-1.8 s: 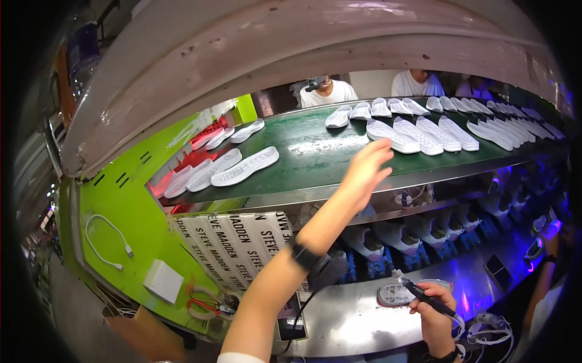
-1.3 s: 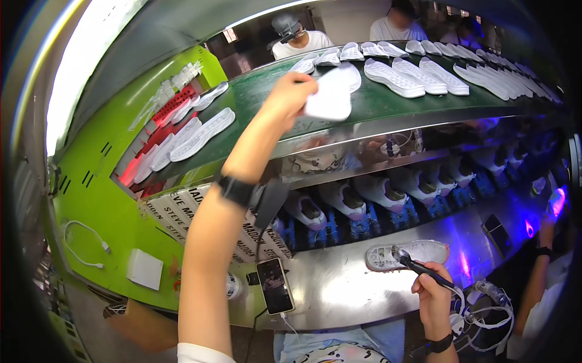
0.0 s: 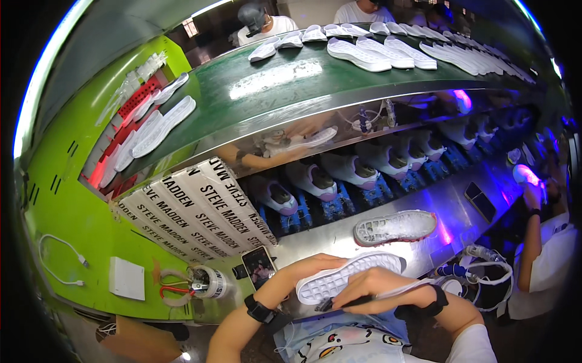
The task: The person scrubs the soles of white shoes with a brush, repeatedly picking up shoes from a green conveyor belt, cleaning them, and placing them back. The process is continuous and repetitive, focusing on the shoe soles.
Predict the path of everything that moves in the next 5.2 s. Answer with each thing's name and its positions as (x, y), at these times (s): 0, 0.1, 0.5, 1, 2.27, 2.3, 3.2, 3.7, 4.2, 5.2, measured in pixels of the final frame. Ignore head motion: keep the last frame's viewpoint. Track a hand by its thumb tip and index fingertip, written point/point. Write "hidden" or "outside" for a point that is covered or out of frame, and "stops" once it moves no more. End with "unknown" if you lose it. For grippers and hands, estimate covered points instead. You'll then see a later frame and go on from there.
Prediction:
black brush with hose: (355, 300) (356, 299) (370, 265) (349, 290) (397, 282) (405, 278) (442, 240) (416, 280) (357, 310) (392, 263)
white shoe sole: (348, 277) (347, 281) (329, 267) (315, 250) (359, 267) (360, 267) (175, 91) stops
white shoe sole: (358, 55) (358, 55) (358, 55) (358, 55) (358, 55) (358, 55) (352, 57) (339, 242) (333, 256) (349, 261)
left hand: (343, 259)/(353, 268) (347, 264)/(352, 275) (310, 261)/(340, 251) (298, 246)/(325, 231) (361, 251)/(368, 254) (363, 248)/(367, 255) (340, 58)/(308, 47) (308, 240)/(337, 232) (310, 259)/(340, 249) (327, 262)/(355, 250)
right hand: (352, 311)/(338, 307) (354, 307)/(341, 305) (349, 269)/(346, 258) (337, 290)/(328, 292) (392, 285)/(386, 285) (397, 280)/(391, 281) (438, 249)/(441, 233) (405, 293)/(405, 284) (349, 316)/(341, 308) (374, 273)/(369, 261)

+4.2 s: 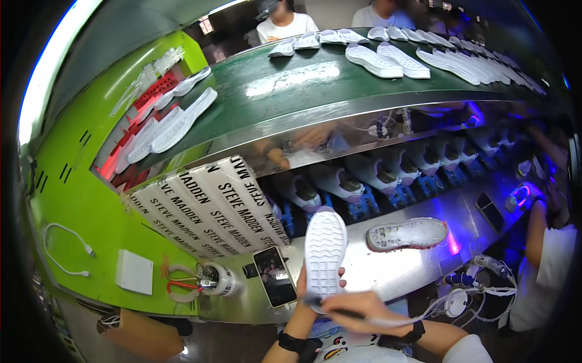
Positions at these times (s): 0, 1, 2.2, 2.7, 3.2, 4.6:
black brush with hose: (344, 311) (379, 268) (377, 296) (416, 258) (380, 287) (392, 281)
white shoe sole: (325, 259) (340, 264) (378, 258) (364, 245) (357, 236) (352, 231)
left hand: (304, 261)/(333, 253) (320, 264)/(348, 254) (349, 266)/(367, 252) (351, 241)/(371, 240) (326, 240)/(369, 229) (332, 228)/(360, 215)
right hand: (336, 316)/(329, 308) (361, 277)/(357, 265) (370, 305)/(364, 302) (417, 248)/(403, 258) (365, 284)/(361, 296) (406, 261)/(387, 278)

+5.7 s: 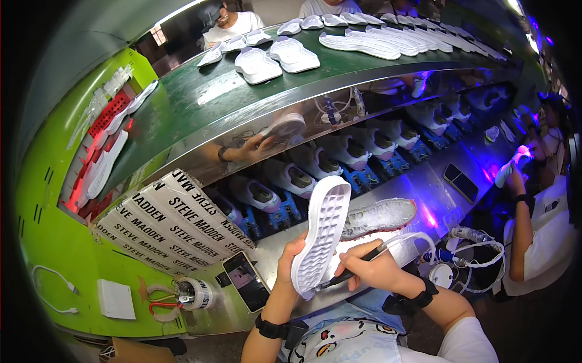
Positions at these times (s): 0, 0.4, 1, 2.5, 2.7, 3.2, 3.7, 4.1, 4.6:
black brush with hose: (355, 267) (357, 263) (363, 239) (383, 211) (390, 213) (406, 211) (406, 217) (419, 241) (370, 300)
white shoe sole: (321, 236) (311, 233) (305, 235) (304, 235) (305, 233) (301, 220) (304, 222) (305, 217) (321, 216)
left hand: (299, 241)/(326, 225) (291, 232)/(322, 220) (287, 233)/(308, 220) (282, 234)/(306, 215) (283, 232)/(307, 212) (268, 230)/(310, 201) (269, 238)/(315, 205) (276, 229)/(313, 195) (283, 237)/(328, 199)
right hand: (342, 258)/(340, 275) (349, 246)/(345, 268) (369, 230)/(353, 231) (381, 219)/(379, 207) (388, 221)/(386, 210) (404, 219)/(404, 210) (409, 233)/(404, 220) (422, 237)/(407, 230) (370, 299)/(355, 295)

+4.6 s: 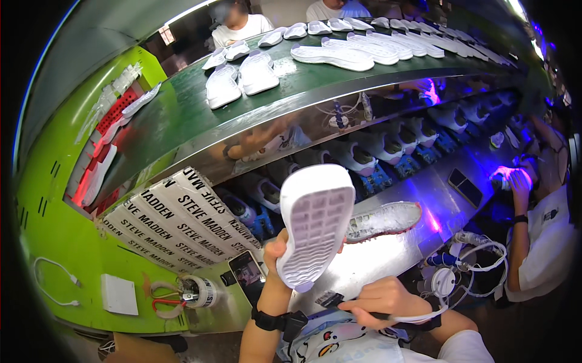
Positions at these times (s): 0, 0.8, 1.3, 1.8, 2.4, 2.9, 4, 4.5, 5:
black brush with hose: (359, 309) (404, 263) (408, 259) (417, 259) (414, 255) (415, 248) (427, 233) (437, 230) (388, 257)
white shoe sole: (316, 227) (128, 141) stops
white shoe sole: (223, 86) (223, 86) (223, 86) (223, 86) (223, 86) (223, 86) (208, 93) (244, 205) (343, 252)
left hand: (279, 245)/(324, 210) (172, 206)/(198, 170) unknown
right hand: (359, 308)/(345, 304) (419, 257)/(399, 258) (420, 252)/(401, 248) (427, 252)/(407, 247) (420, 246)/(403, 243) (423, 240)/(406, 236) (437, 227)/(423, 223) (430, 241)/(426, 229) (375, 271)/(372, 259)

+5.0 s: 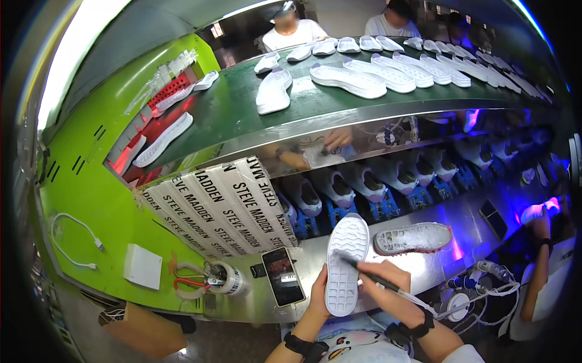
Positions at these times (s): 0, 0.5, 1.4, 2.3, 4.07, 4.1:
black brush with hose: (375, 277) (367, 302) (374, 275) (405, 288) (429, 283) (412, 289)
white shoe sole: (346, 264) (368, 266) (342, 254) (399, 254) (173, 131) (173, 131)
white shoe sole: (274, 91) (274, 91) (274, 91) (274, 91) (348, 242) (361, 253)
left hand: (323, 266)/(346, 261) (352, 252)/(365, 259) (328, 255)/(348, 238) (385, 259)/(390, 239) (324, 259)/(348, 237) (336, 268)/(365, 246)
right hand: (360, 288)/(359, 275) (358, 311)/(347, 304) (363, 285)/(361, 275) (400, 298)/(394, 296) (428, 286)/(420, 276) (416, 297)/(406, 288)

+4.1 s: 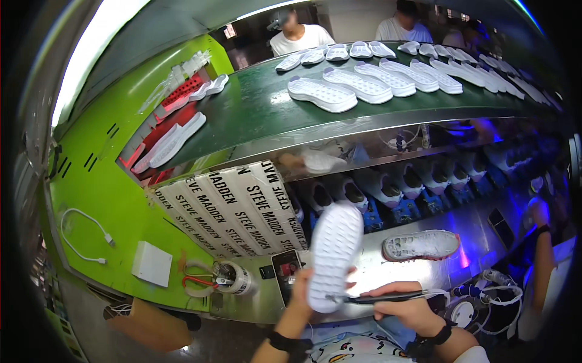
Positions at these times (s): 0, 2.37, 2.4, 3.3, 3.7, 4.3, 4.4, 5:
black brush with hose: (375, 299) (401, 302) (404, 304) (465, 254) (454, 256) (401, 299) (414, 275) (415, 305)
white shoe sole: (334, 257) (393, 251) (397, 257) (230, 123) (202, 127) stops
white shoe sole: (322, 93) (322, 93) (322, 93) (322, 93) (305, 91) (379, 273) (380, 266) (403, 286)
left hand: (308, 268)/(339, 251) (378, 246)/(399, 252) (382, 247)/(401, 252) (252, 143)/(269, 125) (295, 91)/(289, 94) (355, 271)/(375, 265) (355, 267)/(378, 260) (405, 270)/(410, 279)
right hand: (377, 306)/(370, 296) (393, 307)/(386, 304) (394, 309)/(387, 304) (476, 246)/(457, 253) (446, 267)/(450, 250) (396, 303)/(392, 290) (405, 281)/(404, 266) (411, 314)/(399, 310)

